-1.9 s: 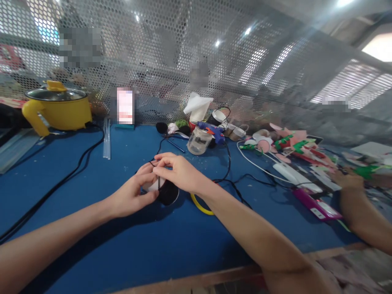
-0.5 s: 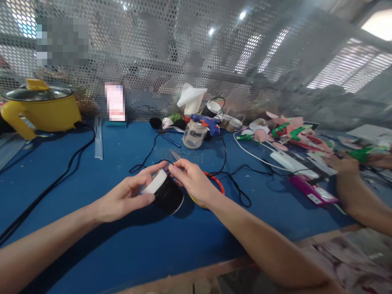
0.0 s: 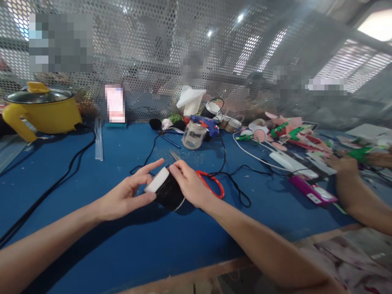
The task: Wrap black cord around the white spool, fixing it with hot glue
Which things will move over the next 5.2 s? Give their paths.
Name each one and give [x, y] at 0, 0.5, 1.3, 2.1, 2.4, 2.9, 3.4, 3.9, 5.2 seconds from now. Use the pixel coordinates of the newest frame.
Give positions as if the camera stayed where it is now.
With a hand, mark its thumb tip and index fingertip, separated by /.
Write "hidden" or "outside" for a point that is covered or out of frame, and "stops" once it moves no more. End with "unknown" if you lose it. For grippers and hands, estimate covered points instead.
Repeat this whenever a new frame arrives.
white spool wrapped in black cord: [166, 189] [161, 186] [161, 187] [161, 184] [166, 186] [167, 189] [164, 188] [164, 188] [159, 179]
blue hot glue gun: [207, 124] [207, 124] [207, 124] [207, 124] [207, 124] [207, 124] [207, 124] [208, 118] [193, 178]
black cord: [146, 162] [145, 163] [146, 164] [149, 154] [154, 150] [123, 163] [124, 164] [126, 164] [128, 164]
left hand: [157, 195]/[153, 199] [165, 189]/[165, 185] [163, 191]/[163, 191] [160, 178]/[159, 185] [164, 183]/[159, 188] [164, 186]/[161, 191] [160, 188]/[159, 191] [160, 188]/[159, 189] [155, 178]/[155, 180]
right hand: [170, 166]/[171, 174] [166, 172]/[166, 176] [168, 172]/[168, 175] [164, 169]/[164, 171] [158, 152]/[159, 155] [115, 151]/[124, 154] [208, 118]/[214, 126] [203, 124]/[200, 125] [184, 187]/[192, 195]

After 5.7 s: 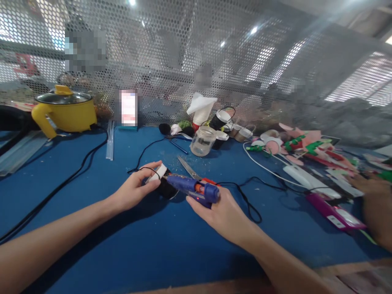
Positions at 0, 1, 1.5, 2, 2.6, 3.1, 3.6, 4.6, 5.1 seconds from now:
blue hot glue gun: [197, 189] [197, 188] [199, 188] [200, 186] [201, 186] [201, 184] [200, 188] [203, 179] [204, 178]
right hand: [190, 195]/[197, 200] [191, 196]/[200, 204] [193, 195]/[201, 204] [193, 194]/[201, 202] [193, 194]/[199, 201] [193, 193]/[197, 199] [192, 196]/[199, 203] [196, 188]/[208, 199] [195, 189]/[209, 201]

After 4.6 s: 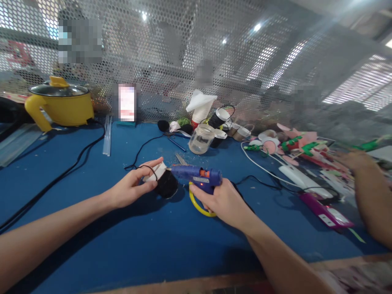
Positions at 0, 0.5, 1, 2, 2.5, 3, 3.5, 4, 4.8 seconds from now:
blue hot glue gun: [199, 176] [200, 176] [200, 177] [200, 176] [200, 173] [201, 175] [200, 175] [196, 185] [209, 154]
right hand: [192, 185]/[204, 196] [191, 187]/[205, 198] [192, 189]/[202, 198] [192, 188]/[202, 197] [193, 185]/[202, 195] [193, 186]/[206, 199] [192, 187]/[206, 200] [189, 196]/[196, 203] [203, 158]/[207, 163]

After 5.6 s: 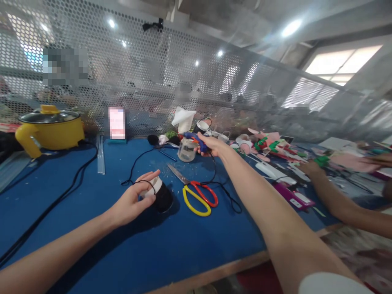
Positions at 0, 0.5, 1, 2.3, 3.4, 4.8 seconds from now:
white spool wrapped in black cord: [160, 194] [161, 194] [163, 196] [170, 200] [166, 201] [165, 203]
black cord: [131, 176] [131, 176] [133, 174] [147, 169] stops
left hand: [157, 196]/[152, 201] [158, 196]/[153, 201] [160, 198]/[154, 205] [164, 201]/[161, 209] [170, 202]/[170, 202] [170, 207]/[165, 205]
right hand: [196, 133]/[196, 143] [183, 149]/[185, 153] [154, 175]/[154, 184] [174, 178]/[175, 182] [171, 186]/[172, 190] [172, 188]/[173, 192]

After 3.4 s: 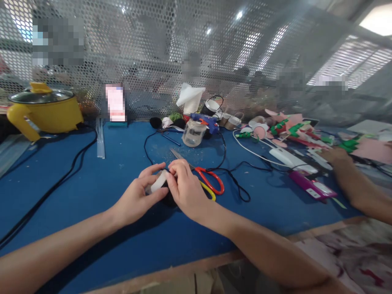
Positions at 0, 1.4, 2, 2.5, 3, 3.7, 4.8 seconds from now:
white spool wrapped in black cord: [164, 188] [164, 190] [162, 193] [167, 187] [165, 183] [162, 182] [159, 174]
blue hot glue gun: [207, 122] [207, 122] [207, 122] [207, 122] [207, 122] [204, 121] [192, 168]
black cord: [146, 154] [146, 154] [145, 154] [145, 152] [143, 150] stops
left hand: [168, 189]/[169, 189] [169, 195]/[163, 192] [163, 187]/[161, 191] [163, 185]/[158, 190] [161, 182]/[157, 188] [158, 183]/[153, 189] [155, 175]/[153, 179]
right hand: [170, 173]/[171, 176] [172, 174]/[173, 179] [168, 177]/[169, 182] [181, 162]/[178, 163] [214, 118]/[215, 121] [203, 123]/[199, 126] [186, 180]/[195, 189]

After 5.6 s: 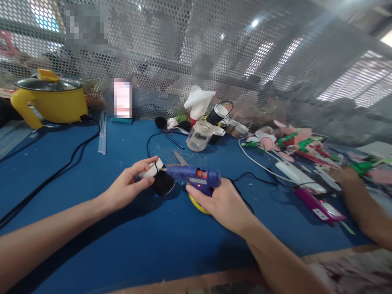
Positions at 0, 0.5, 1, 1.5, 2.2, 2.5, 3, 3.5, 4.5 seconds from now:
right hand: [189, 187]/[192, 193] [189, 186]/[192, 192] [189, 188]/[192, 194] [190, 184]/[196, 194] [187, 189]/[191, 197] [188, 188]/[195, 197] [191, 179]/[200, 191] [191, 181]/[201, 192] [190, 185]/[202, 194]

